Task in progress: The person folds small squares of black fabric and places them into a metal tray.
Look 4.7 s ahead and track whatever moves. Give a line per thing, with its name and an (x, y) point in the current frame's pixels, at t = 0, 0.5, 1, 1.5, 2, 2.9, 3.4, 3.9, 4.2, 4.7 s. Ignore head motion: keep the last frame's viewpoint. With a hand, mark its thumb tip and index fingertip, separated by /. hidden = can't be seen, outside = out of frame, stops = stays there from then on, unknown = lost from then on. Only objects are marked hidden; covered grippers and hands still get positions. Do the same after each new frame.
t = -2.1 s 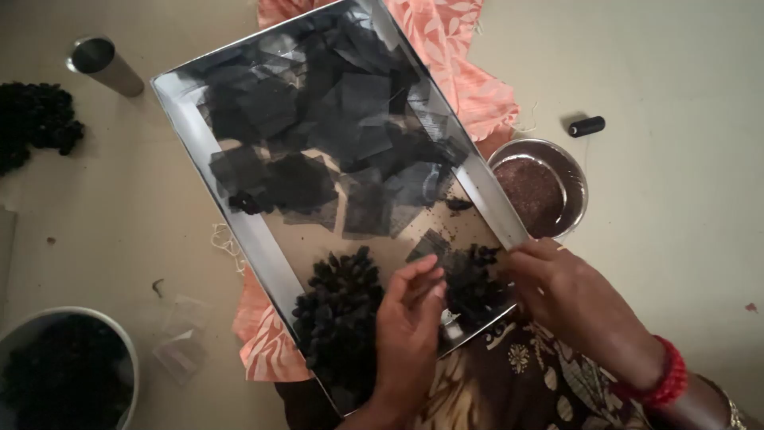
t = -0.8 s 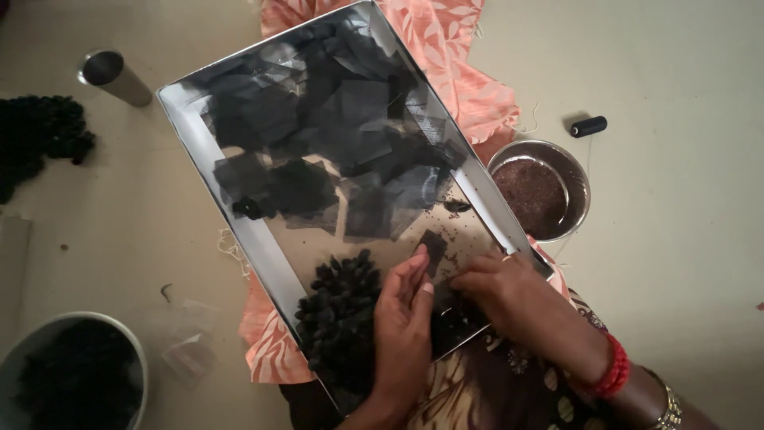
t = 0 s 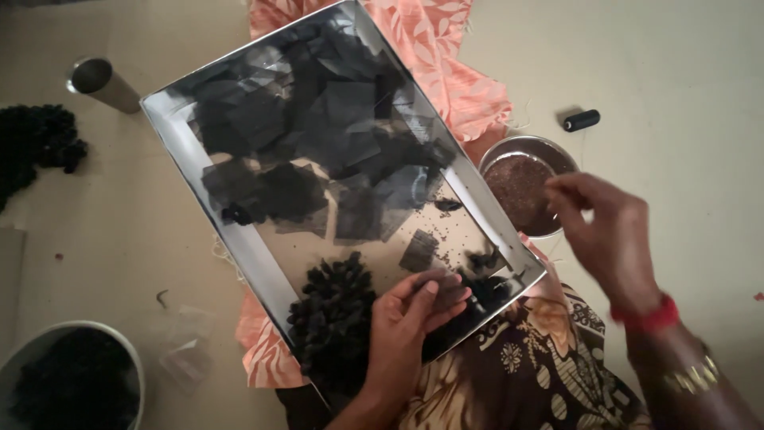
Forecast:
left hand: (431, 284)/(446, 274) (442, 289)/(444, 291) (438, 290)/(447, 284) (437, 291)/(449, 281) (439, 293)/(454, 284) (433, 290)/(450, 280) stops
right hand: (554, 200)/(546, 188) (513, 219)/(508, 210) (522, 214)/(516, 211) (462, 300)/(446, 293) (473, 298)/(452, 287) (541, 201)/(540, 194) (510, 217)/(512, 216) (473, 294)/(463, 284) (460, 295)/(456, 282) (466, 286)/(462, 284)

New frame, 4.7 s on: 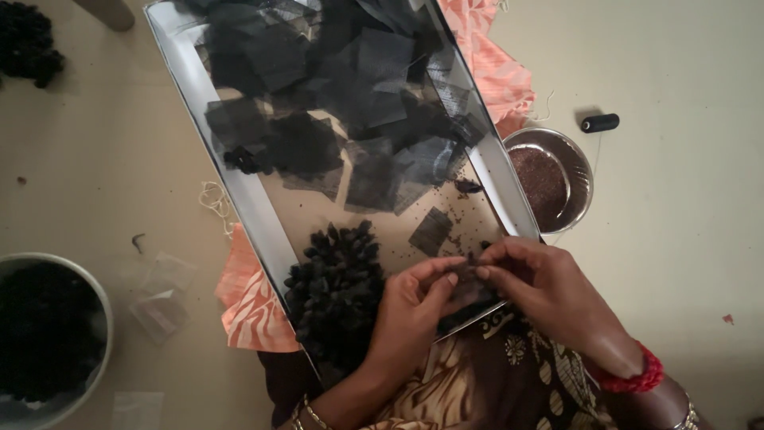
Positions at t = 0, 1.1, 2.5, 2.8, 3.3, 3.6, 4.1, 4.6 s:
left hand: (453, 276)/(469, 262) (451, 278)/(466, 268) (462, 282)/(464, 276) (455, 279)/(464, 265) (471, 290)/(473, 275) (471, 292)/(472, 276) (471, 290)/(471, 283) (470, 289)/(469, 276)
right hand: (485, 274)/(479, 271) (484, 279)/(474, 269) (485, 287)/(476, 280) (493, 284)/(484, 275) (489, 286)/(482, 275) (491, 287)/(482, 275) (481, 292)/(468, 280) (496, 284)/(479, 275)

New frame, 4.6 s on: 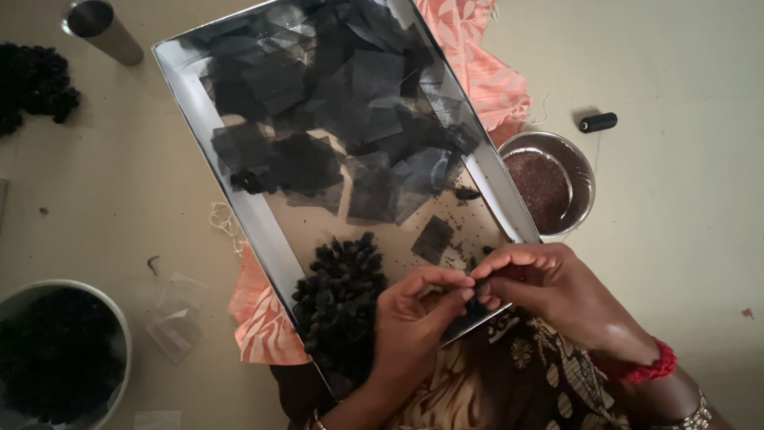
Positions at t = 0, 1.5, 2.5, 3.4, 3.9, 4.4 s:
left hand: (465, 293)/(464, 279) (468, 286)/(475, 282) (470, 290)/(472, 283) (472, 293)/(476, 280) (478, 291)/(477, 258) (484, 300)/(481, 296)
right hand: (492, 287)/(475, 279) (493, 294)/(480, 291) (493, 298)/(483, 287) (493, 290)/(490, 278) (505, 290)/(494, 283) (501, 294)/(492, 290)

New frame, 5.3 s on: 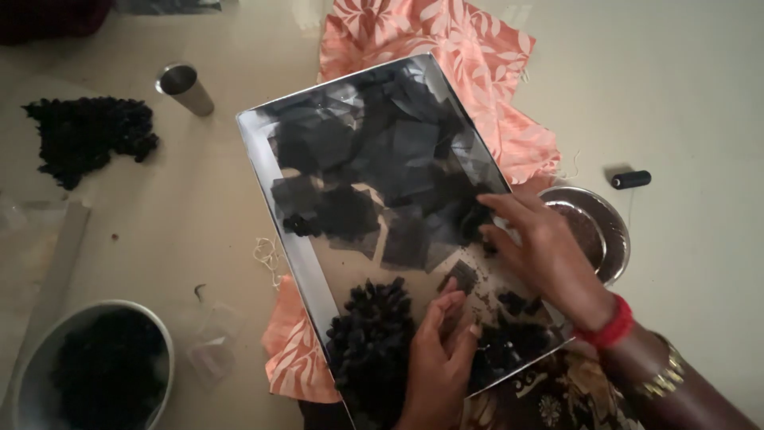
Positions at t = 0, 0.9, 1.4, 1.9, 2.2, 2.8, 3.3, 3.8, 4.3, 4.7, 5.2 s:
black sheer fabric square: hidden (481, 288) (481, 315) (479, 325) (484, 331) (487, 330) (485, 322) (483, 323) (477, 334) stops
left hand: (471, 326)/(464, 297) (462, 310)/(460, 297) (459, 309)/(463, 303) (462, 317)/(471, 309) (483, 334)/(489, 326) (472, 323)/(479, 295) (473, 327)/(480, 307) (469, 331)/(476, 309) (473, 332)/(483, 314) stops
right hand: (486, 230)/(482, 196) (510, 285)/(500, 281) (512, 315)/(501, 313) (502, 338)/(491, 321) (501, 331)/(489, 316) (568, 261)/(556, 248) (545, 263)/(537, 261) (566, 257)/(556, 252) (489, 331)/(480, 318) (500, 334)/(483, 323) (485, 336)/(478, 316)

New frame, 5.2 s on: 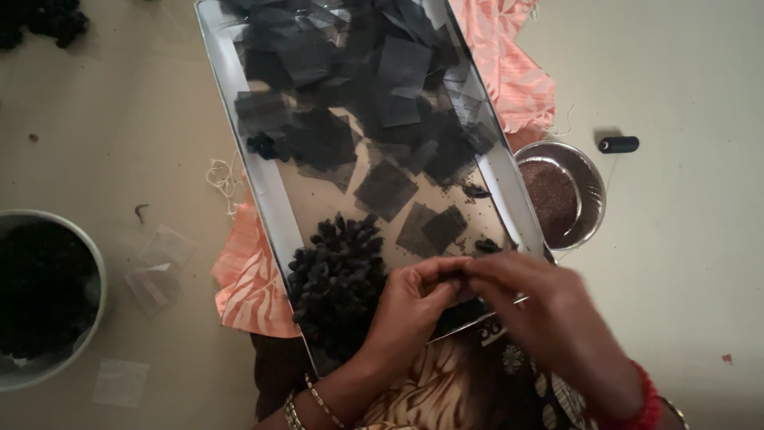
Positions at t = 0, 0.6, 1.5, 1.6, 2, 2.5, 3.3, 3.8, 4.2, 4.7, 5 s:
black sheer fabric square: (466, 284) (472, 277) (473, 278) (473, 279) (475, 278) (473, 285) (469, 281) (473, 273) (471, 282) (475, 272) (477, 275)
left hand: (459, 279)/(474, 264) (457, 280)/(471, 258) (455, 282)/(469, 263) (457, 282)/(470, 263) (455, 281)/(469, 263) (458, 285)/(475, 268) (457, 287)/(473, 269) (454, 279)/(461, 268) (452, 282)/(462, 273) (478, 297)/(472, 264) (468, 281)/(469, 268)
right hand: (476, 286)/(471, 265) (550, 252)/(539, 232) (561, 218)/(553, 215) (544, 257)/(533, 247) (498, 301)/(487, 268) (495, 293)/(481, 263) (492, 290)/(480, 277) (499, 280)/(490, 271) (497, 283)/(488, 274) (498, 276)/(493, 254) (499, 279)/(490, 266)

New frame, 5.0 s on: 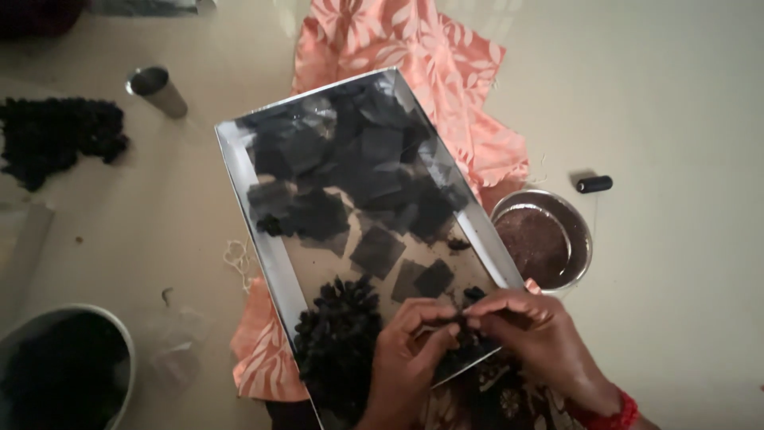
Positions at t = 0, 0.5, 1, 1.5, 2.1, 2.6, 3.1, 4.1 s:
black sheer fabric square: (462, 322) (462, 329) (453, 325) (460, 316) (459, 320) (459, 328) (458, 328) (484, 346)
left hand: (453, 329)/(453, 316) (451, 329)/(453, 320) (452, 327)/(446, 314) (448, 322)/(447, 311) (453, 324)/(450, 319) (451, 322)/(455, 317) (454, 324)/(457, 319) (473, 343)/(479, 339)
right hand: (484, 324)/(473, 313) (473, 331)/(464, 320) (468, 335)/(459, 316) (481, 314)/(470, 309) (469, 325)/(463, 320) (470, 334)/(459, 319) (468, 338)/(463, 323) (493, 353)/(479, 332)

